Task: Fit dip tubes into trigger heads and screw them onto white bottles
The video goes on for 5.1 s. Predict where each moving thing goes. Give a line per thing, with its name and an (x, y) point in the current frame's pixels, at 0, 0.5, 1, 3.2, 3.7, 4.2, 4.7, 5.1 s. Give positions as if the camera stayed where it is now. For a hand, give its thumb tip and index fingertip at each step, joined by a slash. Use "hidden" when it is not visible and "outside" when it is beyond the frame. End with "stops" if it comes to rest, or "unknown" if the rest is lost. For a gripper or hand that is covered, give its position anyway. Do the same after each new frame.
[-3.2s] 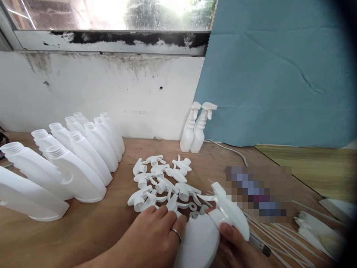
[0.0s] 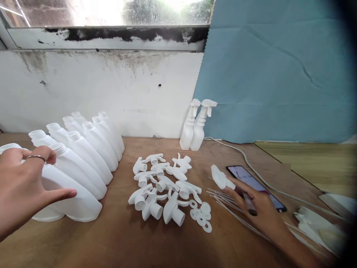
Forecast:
white trigger spray head: (221, 179) (216, 180) (214, 190) (174, 228) (174, 227) (174, 226) (179, 226) (172, 232)
slim metal hand tool: (247, 201) (239, 200) (242, 219) hidden (194, 258) (224, 257) (258, 256) (233, 249)
right hand: (227, 187)/(222, 180) (223, 189)/(219, 178) (219, 201)/(218, 188) unknown

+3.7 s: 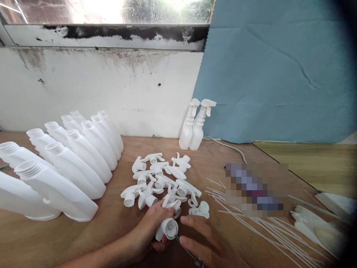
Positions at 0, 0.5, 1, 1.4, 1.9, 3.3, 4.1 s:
white plastic bottle: (186, 133) (186, 133) (186, 133) (186, 133) (186, 133) (179, 144) (200, 196)
white trigger spray head: (194, 104) (194, 104) (194, 104) (194, 104) (194, 104) (172, 84) (240, 161)
slim metal hand tool: (192, 256) (222, 255) (255, 254) (230, 247) (237, 247) (273, 223) (269, 185)
right hand: (192, 264)/(179, 242) (228, 242)/(205, 225) (227, 219)/(210, 226) (206, 221)/(196, 222) (209, 223)/(198, 228) (235, 191)/(221, 196) (222, 167)/(221, 174)

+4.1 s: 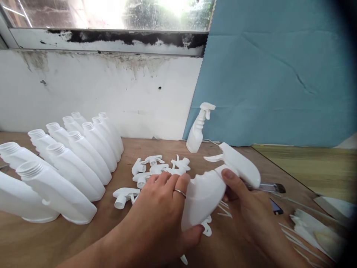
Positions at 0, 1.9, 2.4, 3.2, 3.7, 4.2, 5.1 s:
white plastic bottle: (200, 198) hidden (14, 232) stops
white trigger spray head: (239, 164) (245, 170) (230, 175) (193, 208) (182, 203) (167, 192) (172, 205)
slim metal hand tool: (268, 188) (252, 201) (252, 193) (223, 233) (209, 236) (213, 239) (222, 246)
right hand: (222, 169)/(220, 177) (250, 176)/(263, 197) (233, 183)/(229, 180) (203, 220)/(198, 203) (197, 220)/(192, 199) unknown

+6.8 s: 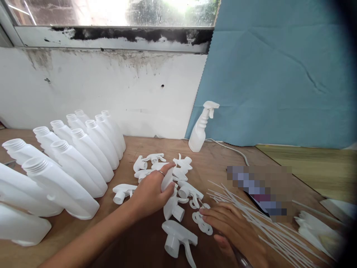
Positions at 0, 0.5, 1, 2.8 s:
white plastic bottle: (197, 136) (197, 136) (197, 136) (195, 194)
slim metal hand tool: (240, 258) (246, 252) (211, 136) hidden
left hand: (173, 183)/(173, 164) (172, 186)/(172, 168) (169, 178)/(170, 166) (191, 219)/(194, 177)
right hand: (215, 233)/(200, 220) (222, 218)/(208, 210) (196, 137)/(211, 130) unknown

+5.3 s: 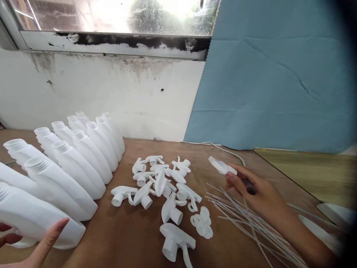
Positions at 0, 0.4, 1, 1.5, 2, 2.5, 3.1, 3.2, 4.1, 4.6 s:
white trigger spray head: (221, 167) (224, 180) (187, 219) (162, 206) (163, 215) (164, 216) (165, 217) stops
slim metal hand tool: (248, 185) (253, 212) (218, 252) (229, 253) (198, 254) (205, 256) (217, 240) (214, 245) (205, 229) (203, 228)
right hand: (228, 173)/(222, 165) (231, 191)/(228, 178) (199, 235)/(194, 211) (208, 250)/(202, 229) (196, 249)/(184, 240) (199, 247)/(184, 241) (211, 232)/(197, 234) (206, 235)/(193, 234) (204, 217)/(194, 225) (209, 222)/(193, 220)

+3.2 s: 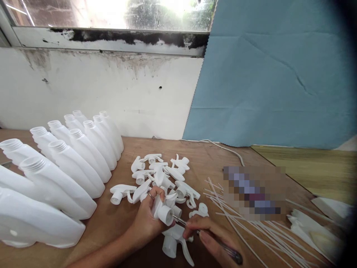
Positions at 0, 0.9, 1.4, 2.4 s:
white trigger spray head: (164, 213) (164, 211) (165, 211) (145, 226)
slim metal hand tool: (212, 240) (203, 225) (201, 223) (240, 193)
right hand: (204, 230)/(191, 229) (202, 213)/(192, 221) (207, 218)/(191, 217) (232, 188)/(225, 183)

